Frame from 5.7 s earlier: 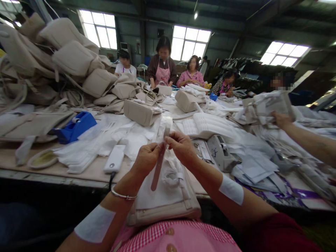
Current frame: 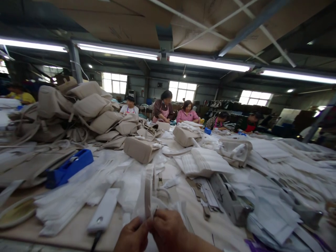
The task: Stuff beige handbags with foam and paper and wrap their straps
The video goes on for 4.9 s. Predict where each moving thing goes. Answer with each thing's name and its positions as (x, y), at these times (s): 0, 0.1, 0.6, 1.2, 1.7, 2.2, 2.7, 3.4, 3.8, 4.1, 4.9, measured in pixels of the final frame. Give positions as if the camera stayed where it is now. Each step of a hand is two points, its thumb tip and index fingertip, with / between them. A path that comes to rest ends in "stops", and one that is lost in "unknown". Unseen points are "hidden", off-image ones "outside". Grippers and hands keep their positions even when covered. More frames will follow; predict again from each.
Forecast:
long beige strap in white sleeve: (148, 200) (148, 200) (153, 211) (151, 210) (149, 212) (149, 213) (150, 215) (149, 213) (152, 214) (151, 215) (151, 207)
left hand: (152, 219)/(151, 231) (150, 218)/(150, 229) (155, 237)/(158, 237) (155, 233)/(159, 231) (148, 224)/(147, 232) (151, 234)/(152, 238) (153, 228)/(157, 224) (154, 218)/(153, 227) (119, 245)/(119, 251) outside outside
right hand: (152, 234)/(153, 237) (153, 235)/(152, 236) (154, 228)/(159, 236) (155, 216)/(161, 229) (154, 241)/(153, 244) (149, 226)/(156, 232) (155, 207)/(160, 218) (152, 213)/(157, 218) (154, 206)/(159, 209) (153, 206)/(159, 208) (155, 197)/(160, 200)

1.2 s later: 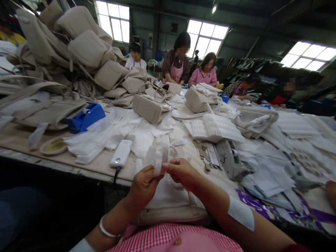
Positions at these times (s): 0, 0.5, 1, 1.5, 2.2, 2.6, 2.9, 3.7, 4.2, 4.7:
left hand: (162, 176)/(166, 175) (157, 169)/(155, 173) (159, 176)/(160, 178) (161, 172)/(164, 170) (162, 166)/(161, 171) (133, 177)/(133, 180) (136, 195)/(136, 199) (142, 185)/(142, 184) (135, 189)/(137, 189) (138, 195)/(137, 197)
right hand: (163, 165)/(168, 174) (161, 180)/(160, 181) (157, 170)/(163, 175) (163, 158)/(167, 166) (160, 162)/(164, 166) (162, 157)/(166, 160) (161, 156)/(166, 159) (162, 150)/(167, 153) (161, 154)/(166, 157) (162, 156)/(167, 159)

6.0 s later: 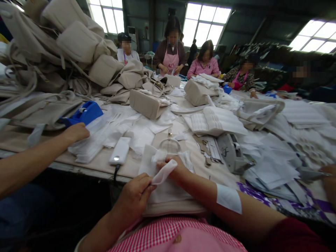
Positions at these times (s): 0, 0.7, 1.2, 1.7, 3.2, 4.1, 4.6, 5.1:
long beige strap in white sleeve: (164, 172) (156, 169) (157, 169) (158, 170) (159, 169) (165, 165) (163, 165) (161, 165)
left hand: (154, 184)/(155, 190) (155, 181)/(159, 179) (156, 180)/(158, 180) (160, 181)/(161, 186) (166, 179)/(165, 184) (164, 171)/(160, 180) (163, 172)/(159, 181) (162, 173)/(158, 182)
right hand: (157, 165)/(162, 166) (155, 175)/(159, 181) (155, 178)/(155, 184) (156, 179)/(158, 185) (168, 179)/(160, 173) (209, 165)/(205, 165) (206, 148)/(207, 148) (212, 148)/(210, 148)

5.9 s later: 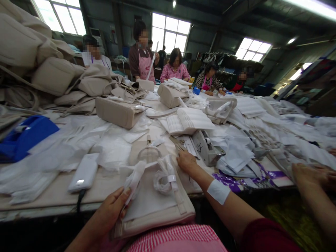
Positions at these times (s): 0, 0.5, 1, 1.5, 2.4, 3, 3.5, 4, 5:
long beige strap in white sleeve: (134, 178) (134, 178) (131, 176) (131, 176) (132, 180) (134, 180) (132, 181) (127, 192) (129, 198)
short beige strap with metal buckle: (178, 146) (176, 153) (149, 177) (141, 182) (122, 183) (123, 182) (123, 183) (126, 195) (128, 197)
left hand: (133, 188)/(131, 200) (132, 189)/(131, 200) (127, 185)/(132, 193) (127, 184)/(132, 194) (130, 188)/(132, 200) (130, 189)/(132, 199) (132, 190)/(131, 200) (133, 194)/(134, 200) (135, 198)/(134, 210)
right hand: (178, 158)/(181, 156) (178, 159)/(181, 160) (160, 173)/(163, 180) (146, 182)/(146, 187) (129, 185)/(130, 187) (135, 198)/(134, 185) (137, 204)/(136, 208) (127, 195)/(129, 201) (126, 195)/(124, 199)

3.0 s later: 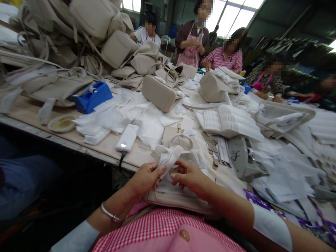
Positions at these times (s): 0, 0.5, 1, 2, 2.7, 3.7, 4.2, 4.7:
long beige strap in white sleeve: (169, 160) (169, 161) (162, 168) (162, 173) (164, 172) (164, 174) (161, 173) (163, 169)
short beige strap with metal buckle: (158, 157) (158, 159) (159, 170) (159, 173) (160, 171) (159, 172) (158, 174) (160, 169)
left hand: (166, 167)/(163, 175) (168, 168)/(164, 176) (168, 172)/(165, 177) (167, 176)/(164, 185) (168, 173)/(166, 182) (169, 174)/(164, 184) (169, 175)/(164, 183) (167, 174)/(166, 180)
right hand: (171, 176)/(168, 165) (172, 183)/(170, 186) (163, 171)/(164, 176) (161, 170)/(158, 172) (161, 166)/(163, 170) (164, 170)/(166, 171) (164, 174)/(166, 173) (167, 179)/(165, 176)

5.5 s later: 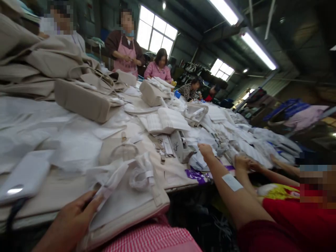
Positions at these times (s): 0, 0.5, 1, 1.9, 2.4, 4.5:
right hand: (196, 143)/(196, 144) (195, 147)/(194, 148) (192, 159)/(192, 161) (103, 195)/(104, 202) (102, 198)/(106, 204) unknown

